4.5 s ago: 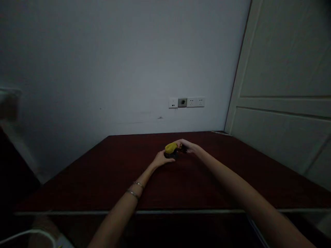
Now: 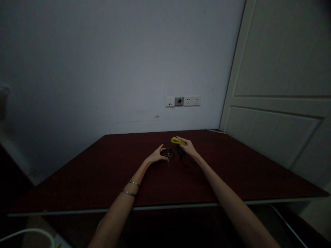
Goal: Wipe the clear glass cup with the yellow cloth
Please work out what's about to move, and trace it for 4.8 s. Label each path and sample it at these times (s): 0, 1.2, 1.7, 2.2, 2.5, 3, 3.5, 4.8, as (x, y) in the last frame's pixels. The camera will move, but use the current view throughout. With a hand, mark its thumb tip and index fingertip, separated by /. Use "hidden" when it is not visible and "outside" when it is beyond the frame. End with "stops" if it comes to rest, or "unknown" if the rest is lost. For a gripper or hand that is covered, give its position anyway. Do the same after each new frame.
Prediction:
yellow and black cloth: (179, 144) (172, 153) (173, 152) (174, 142) (177, 141) (181, 142) (180, 143) (169, 154)
left hand: (169, 160)/(164, 144) (171, 161)/(169, 151) (170, 161)/(168, 151) (171, 161)/(167, 151) (171, 161)/(168, 151) (168, 162)/(165, 145) (171, 162)/(167, 150) (169, 164)/(169, 151)
right hand: (180, 146)/(176, 139) (175, 158)/(171, 158) (165, 151)/(166, 152) (177, 143)/(172, 142) (179, 142)/(175, 135) (182, 141)/(180, 140) (181, 141)/(179, 140) (178, 155)/(167, 152)

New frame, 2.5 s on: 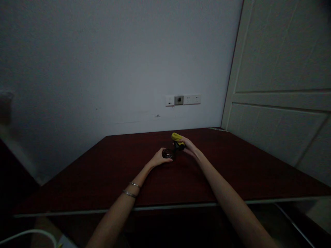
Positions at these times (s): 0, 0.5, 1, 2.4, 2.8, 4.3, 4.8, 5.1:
yellow and black cloth: (177, 141) (181, 141) (181, 142) (170, 153) hidden (175, 138) (181, 143) (181, 145)
right hand: (179, 141)/(174, 134) (182, 140)/(181, 139) (182, 141)/(180, 140) (178, 155)/(167, 151) unknown

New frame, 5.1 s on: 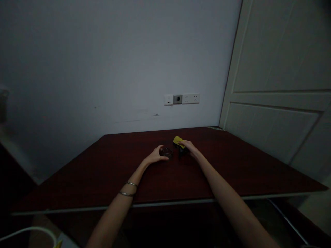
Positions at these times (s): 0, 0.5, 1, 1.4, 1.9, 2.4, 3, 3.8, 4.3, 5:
yellow and black cloth: (180, 144) (178, 145) (168, 150) (168, 152) (169, 155) (170, 150) (176, 140) (167, 146) (167, 147) (172, 149)
right hand: (178, 143)/(177, 142) (177, 144)/(176, 143) (173, 151)/(166, 147) (175, 158)/(165, 153) (167, 157)/(168, 156) (174, 149)/(174, 151) (180, 141)/(174, 139) (173, 148)/(165, 143) (174, 150)/(164, 147) (177, 156)/(171, 149)

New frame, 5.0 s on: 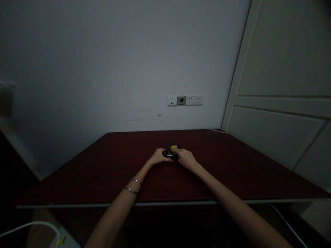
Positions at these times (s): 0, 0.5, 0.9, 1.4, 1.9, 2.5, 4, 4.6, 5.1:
yellow and black cloth: (175, 149) (176, 153) (174, 151) (170, 152) (178, 144) (170, 141) (167, 148) (166, 154) (164, 144)
left hand: (171, 161)/(169, 156) (171, 160)/(168, 157) (172, 161)/(168, 157) (169, 159)/(167, 157) (170, 157)/(162, 143) (168, 139)/(167, 134) (164, 151)/(168, 151) (162, 156)/(164, 157) (162, 144)/(166, 142)
right hand: (180, 157)/(173, 149) (175, 165)/(173, 153) (177, 161)/(172, 156) (171, 159)/(168, 156) (182, 144)/(179, 137) (179, 145)/(179, 138) (168, 157)/(173, 146) (169, 158)/(172, 146) unknown

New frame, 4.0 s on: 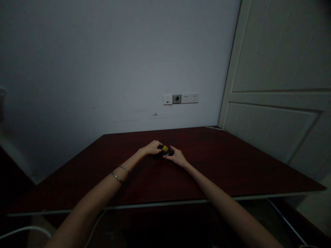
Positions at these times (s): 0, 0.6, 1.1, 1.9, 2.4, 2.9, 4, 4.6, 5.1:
yellow and black cloth: (163, 148) (162, 154) (160, 144) (174, 137) (164, 148) (168, 148) hidden (183, 141) (181, 142)
left hand: (160, 151)/(164, 151) (158, 156)/(160, 157) (158, 144)/(161, 142) (163, 154)/(160, 141) (168, 160)/(164, 147) (168, 161)/(161, 146) (168, 160)/(163, 147) (171, 162)/(165, 147) (172, 159)/(167, 149)

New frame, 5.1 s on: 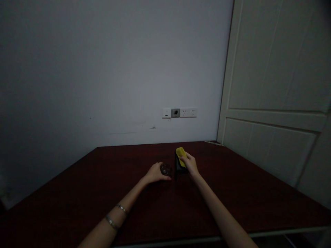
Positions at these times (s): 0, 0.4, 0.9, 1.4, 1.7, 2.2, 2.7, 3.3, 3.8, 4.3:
clear glass cup: (166, 169) (163, 166) (161, 168) (160, 166) (161, 165) (160, 165) (160, 165) (162, 164) stops
yellow and black cloth: (180, 159) (176, 161) (166, 165) (163, 161) (164, 159) (163, 159) (163, 159) (169, 160) stops
left hand: (170, 180)/(166, 166) (168, 177)/(165, 159) (167, 177)/(165, 161) (166, 174)/(162, 158) (167, 174)/(162, 159) (167, 172)/(162, 158) stops
right hand: (180, 157)/(179, 153) (176, 160)/(174, 152) (164, 170)/(161, 160) (161, 163)/(158, 158) (161, 160)/(160, 155) (161, 159)/(159, 155) (160, 161)/(159, 156) (166, 156)/(164, 152) stops

